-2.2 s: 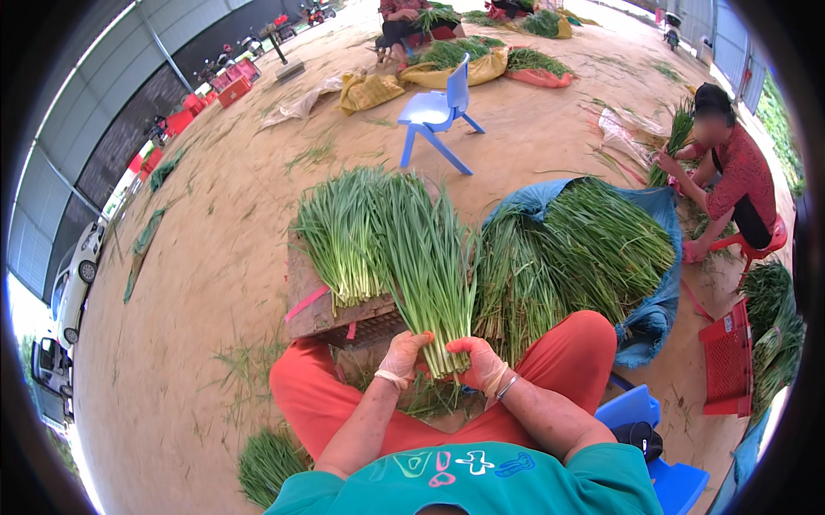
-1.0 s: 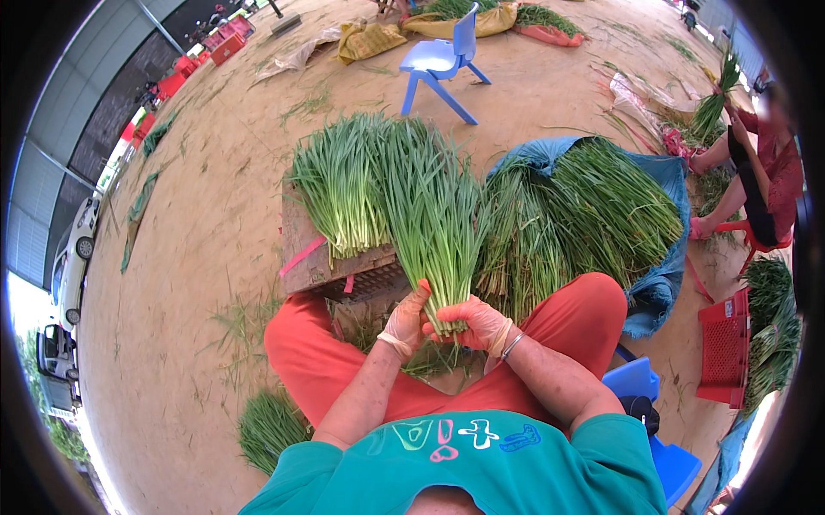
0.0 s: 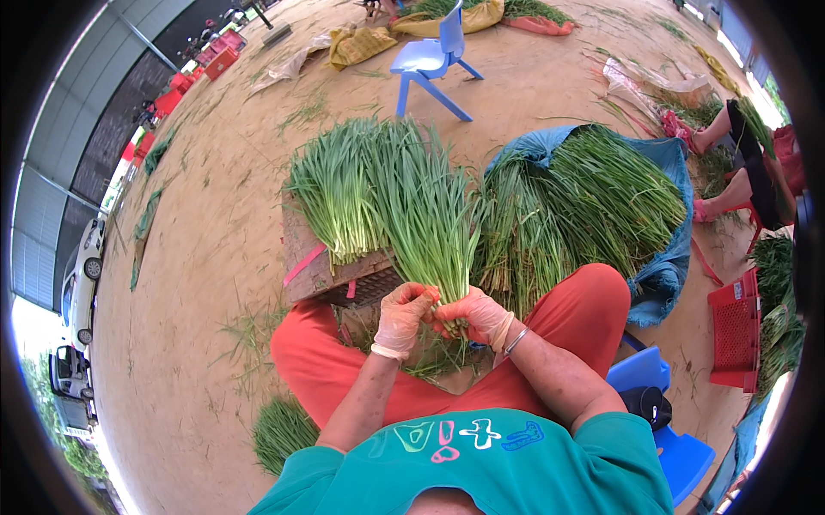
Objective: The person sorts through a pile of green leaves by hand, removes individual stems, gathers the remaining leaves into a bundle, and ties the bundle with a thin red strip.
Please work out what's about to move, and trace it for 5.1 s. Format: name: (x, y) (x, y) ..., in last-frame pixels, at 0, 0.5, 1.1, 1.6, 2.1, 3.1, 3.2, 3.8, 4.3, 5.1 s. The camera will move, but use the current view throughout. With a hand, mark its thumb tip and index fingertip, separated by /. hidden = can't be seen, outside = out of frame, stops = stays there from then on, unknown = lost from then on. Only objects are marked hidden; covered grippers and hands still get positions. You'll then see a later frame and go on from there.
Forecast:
bunch of long green chive leaves: (432, 232) (433, 230) (426, 217) (433, 230) (422, 229) (464, 182) (463, 182) (436, 244) (428, 255) (297, 342)
left hand: (432, 291)/(432, 295) (451, 331)/(443, 327) (442, 275)/(437, 265) (408, 349)/(400, 334) (455, 305)/(450, 292) (459, 297)/(444, 254) (458, 296)/(443, 256) (445, 297)/(427, 260) (427, 298)/(427, 278) (368, 394)/(366, 397)
right hand: (438, 310)/(431, 297) (441, 302)/(438, 295) (460, 304)/(464, 278) (443, 315)/(452, 295) (423, 347)/(430, 312) (435, 265)/(441, 235) (433, 266)/(439, 234) (431, 276)/(430, 246) (430, 284)/(420, 264) (354, 390)/(333, 363)

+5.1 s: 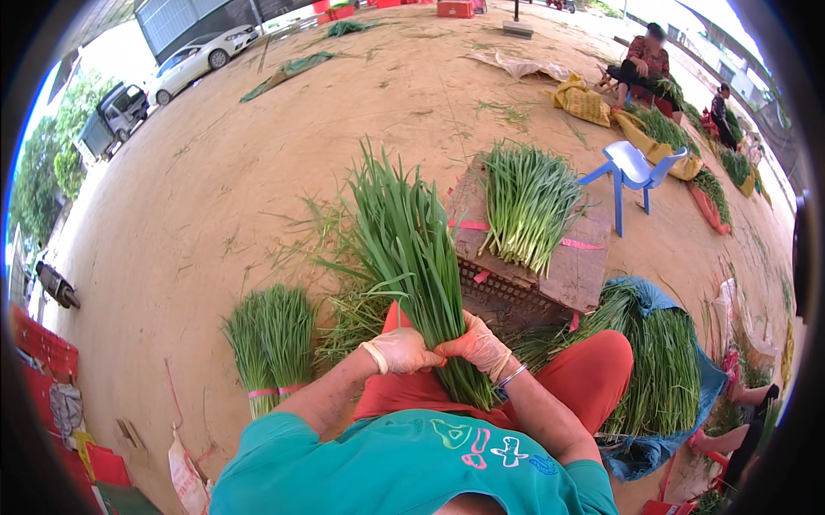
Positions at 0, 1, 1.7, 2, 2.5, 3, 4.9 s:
bunch of long green chive leaves: (423, 277) (404, 292) (413, 288) (410, 290) (408, 298) (405, 296) (397, 294)
left hand: (441, 363)/(429, 363) (395, 309)/(393, 291) (402, 308)/(402, 297) (401, 312)/(399, 306) (392, 272)/(394, 262) (381, 253)/(384, 250) (349, 357)/(354, 349)

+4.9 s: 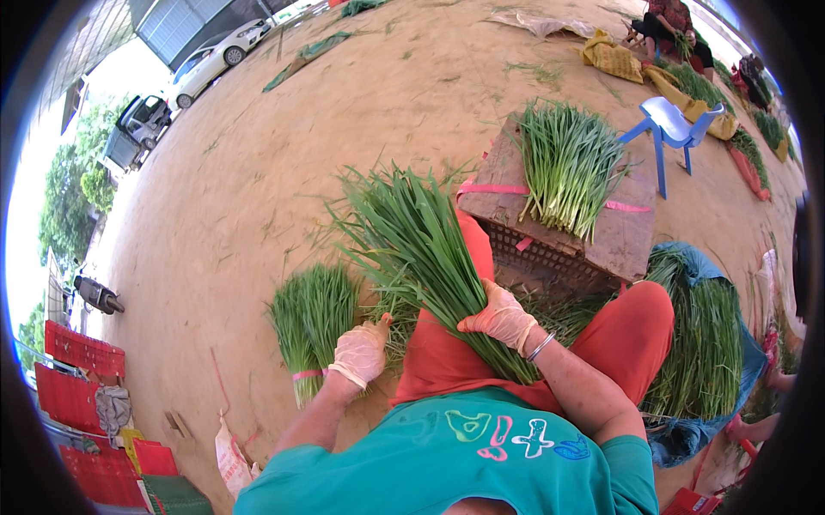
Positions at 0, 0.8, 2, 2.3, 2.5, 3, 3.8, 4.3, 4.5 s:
bunch of long green chive leaves: (432, 268) (446, 269) (445, 264) (454, 269) (453, 267) (454, 269) (435, 270) (447, 266) (444, 261)
left hand: (385, 337)/(390, 329) (443, 288)/(441, 273) (465, 285)/(457, 277) (455, 297)/(445, 287) (465, 289)/(458, 274) (455, 277)/(447, 272) (369, 286)/(365, 272) (456, 273)/(446, 265) (463, 278)/(452, 269)
right hand: (461, 325)/(470, 282) (479, 311)/(469, 289) (471, 310)/(472, 287) (478, 299)/(473, 285) (479, 298)/(473, 284) (474, 302)/(470, 286) stops

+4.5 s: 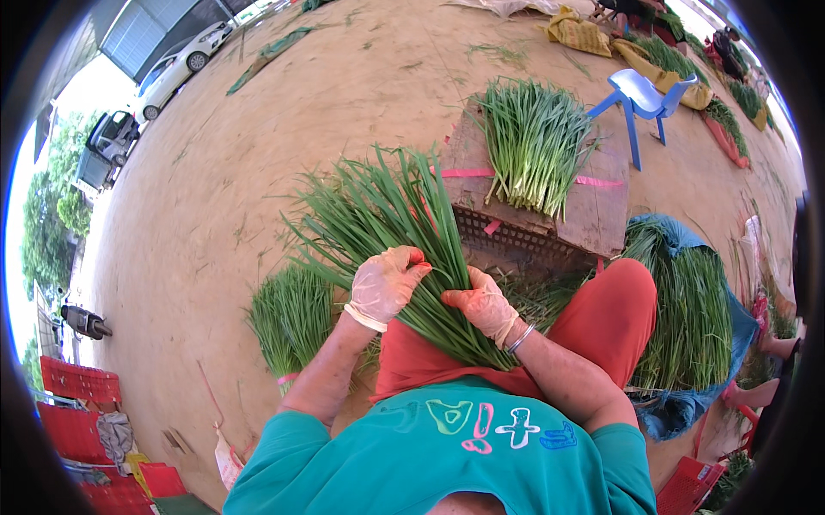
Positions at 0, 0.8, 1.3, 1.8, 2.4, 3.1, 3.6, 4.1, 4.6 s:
bunch of long green chive leaves: (410, 251) (413, 258) (414, 255) (406, 258) (396, 262) (402, 262) (400, 261) stops
left hand: (429, 268)/(418, 259) (433, 290)/(421, 285) (437, 281)/(429, 278) (378, 255)/(373, 250) (290, 249)/(280, 239) (311, 184)/(316, 179) (327, 185)/(327, 187) (311, 186)/(317, 179) (304, 192)/(314, 194)
right hand: (444, 296)/(442, 275) (444, 293)/(440, 276) (440, 291)/(437, 268) (440, 296)/(439, 277) (439, 309)/(446, 282) stops

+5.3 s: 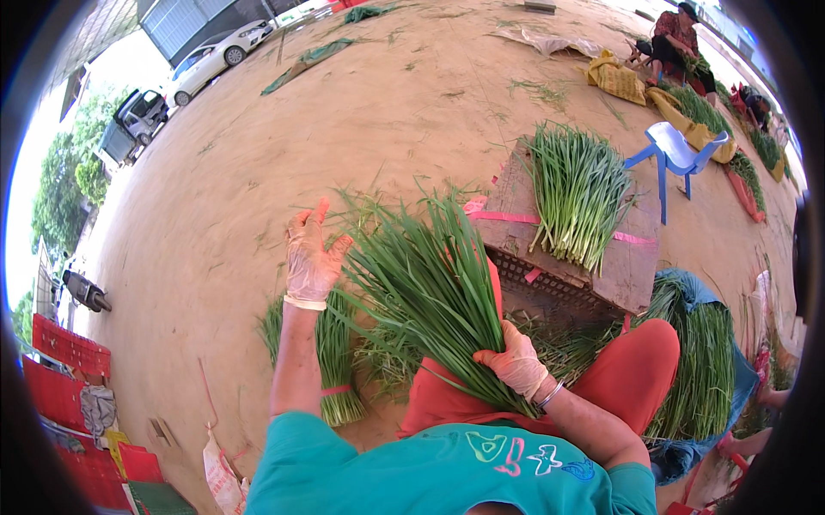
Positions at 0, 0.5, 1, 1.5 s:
left hand: (339, 227)/(327, 205) (472, 281)/(476, 265) (457, 262)/(447, 258) (442, 255)/(440, 260)

